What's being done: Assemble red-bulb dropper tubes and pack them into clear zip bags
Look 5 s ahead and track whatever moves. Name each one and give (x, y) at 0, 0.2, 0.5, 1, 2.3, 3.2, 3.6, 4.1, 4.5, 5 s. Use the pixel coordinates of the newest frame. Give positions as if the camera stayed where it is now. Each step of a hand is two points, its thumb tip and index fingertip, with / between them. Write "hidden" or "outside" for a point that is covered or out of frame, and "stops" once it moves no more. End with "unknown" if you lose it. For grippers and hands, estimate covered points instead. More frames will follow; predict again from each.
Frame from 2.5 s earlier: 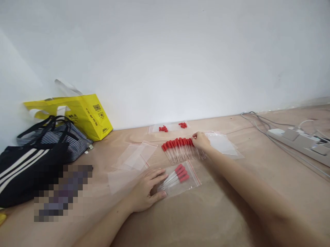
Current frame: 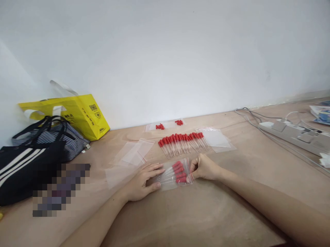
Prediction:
clear zip bag with droppers: (172, 176) (171, 176) (165, 172) (161, 167) (158, 160) stops
red-bulb dropper: (175, 182) (172, 182) (161, 173) hidden hidden hidden hidden hidden hidden hidden
left hand: (161, 186)/(166, 171) (160, 184)/(166, 171) (151, 170)/(158, 163) (163, 189)/(170, 178) (151, 177)/(153, 177) (161, 172)/(163, 172) (162, 171)/(164, 170) (153, 173)/(156, 173) (155, 172)/(157, 172) (153, 173)/(157, 174)
right hand: (186, 181)/(193, 178) (185, 182)/(194, 178) (190, 172)/(186, 164) (183, 178)/(176, 172) (173, 165)/(176, 168) (167, 169)/(168, 169) (168, 167)/(169, 168) (171, 163)/(173, 166) (165, 166)/(166, 167) (164, 169)/(167, 170)

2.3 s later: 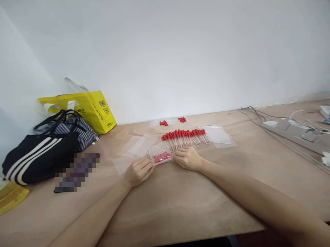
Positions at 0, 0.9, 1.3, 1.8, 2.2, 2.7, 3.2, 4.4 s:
clear zip bag with droppers: (160, 153) (159, 152) (159, 152) (160, 152) (158, 151) (158, 152) (156, 154) (150, 147)
left hand: (154, 167)/(155, 167) (163, 163)/(165, 163) (164, 162)/(166, 162) (155, 163)/(158, 163) (157, 162)/(160, 163) (155, 163)/(159, 164) (148, 162)/(152, 163) (136, 133)/(135, 133)
right hand: (174, 158)/(177, 160) (169, 160)/(170, 161) (170, 158)/(170, 160) (173, 156)/(174, 158) (167, 158)/(168, 159) (166, 161)/(169, 162) (183, 152)/(186, 155) (190, 159)/(191, 160)

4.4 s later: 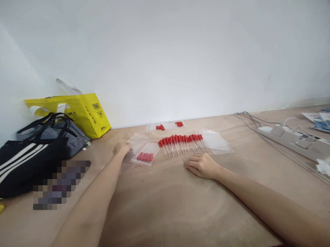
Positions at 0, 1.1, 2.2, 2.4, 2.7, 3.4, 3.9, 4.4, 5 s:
clear zip bag: (134, 145) (159, 182) (161, 181) (160, 182) (159, 182) (159, 182) (160, 181) (161, 181) (167, 177)
red-bulb dropper: hidden (159, 146) (159, 146) (159, 146) (158, 145) (168, 152) (180, 162) (190, 160) (179, 170)
left hand: (132, 138)/(131, 138) (151, 156)/(151, 151) (159, 165)/(161, 162) (156, 146)/(154, 146) (159, 139)/(153, 140) (171, 154)/(168, 157) (173, 169)/(173, 172) (164, 195)/(167, 168) (174, 189)/(175, 166)
right hand: (188, 166)/(189, 168) (183, 177)/(179, 174) (186, 199)/(172, 182) (185, 191)/(174, 176) (184, 179)/(178, 173) (183, 164)/(180, 152) (184, 163)/(186, 162) (194, 156)/(197, 153) (187, 170)/(183, 168)

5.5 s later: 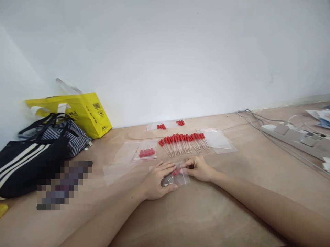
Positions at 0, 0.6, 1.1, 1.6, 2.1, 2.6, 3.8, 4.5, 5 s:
red-bulb dropper: hidden (164, 145) (174, 150) (190, 159) (200, 157) (197, 155) (172, 175) stops
red-bulb dropper: hidden hidden hidden (191, 165) (203, 159) (203, 158) (207, 163) (199, 162) (195, 165)
left hand: (177, 190)/(179, 167) (163, 139)/(160, 138) unknown
right hand: (180, 172)/(180, 172) (191, 162)/(191, 166) (191, 160)/(190, 163) (185, 156)/(183, 150) (198, 150)/(202, 148) (199, 144)/(201, 145) (210, 168)/(206, 160) (203, 162)/(206, 163) (196, 166)/(198, 166)

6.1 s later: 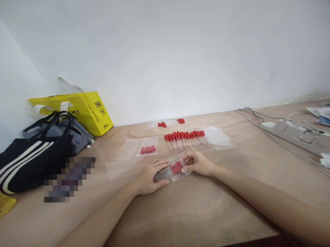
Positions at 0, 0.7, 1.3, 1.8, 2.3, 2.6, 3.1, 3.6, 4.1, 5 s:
red-bulb dropper: hidden hidden (198, 141) (195, 141) (194, 152) (194, 153) (184, 157) (173, 163) (170, 164) (166, 165)
right hand: (182, 173)/(182, 166) (185, 159)/(185, 159) (198, 143)/(200, 146) (194, 146)/(195, 142) (192, 147)/(193, 150) (193, 149)/(198, 147) (184, 154)/(189, 151) (177, 158)/(180, 157) (176, 159)/(175, 158) (182, 146)/(182, 147)

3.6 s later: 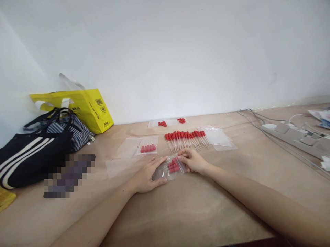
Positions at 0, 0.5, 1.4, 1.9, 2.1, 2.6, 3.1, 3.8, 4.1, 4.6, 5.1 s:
red-bulb dropper: (172, 162) (169, 163) (165, 164) (165, 164) (165, 164) (165, 164) (165, 164) hidden hidden hidden hidden
red-bulb dropper: hidden hidden hidden (183, 139) (183, 139) (198, 148) (187, 154) (176, 161) (167, 164) hidden hidden
right hand: (177, 157)/(180, 156) (175, 158)/(175, 157) (182, 145)/(182, 146) (176, 140)/(179, 140) (176, 139)/(179, 141) (191, 151)/(195, 136) (186, 151)/(188, 152) (181, 160)/(181, 157) (176, 162)/(177, 155) (180, 159)/(176, 153) (181, 166)/(173, 162)

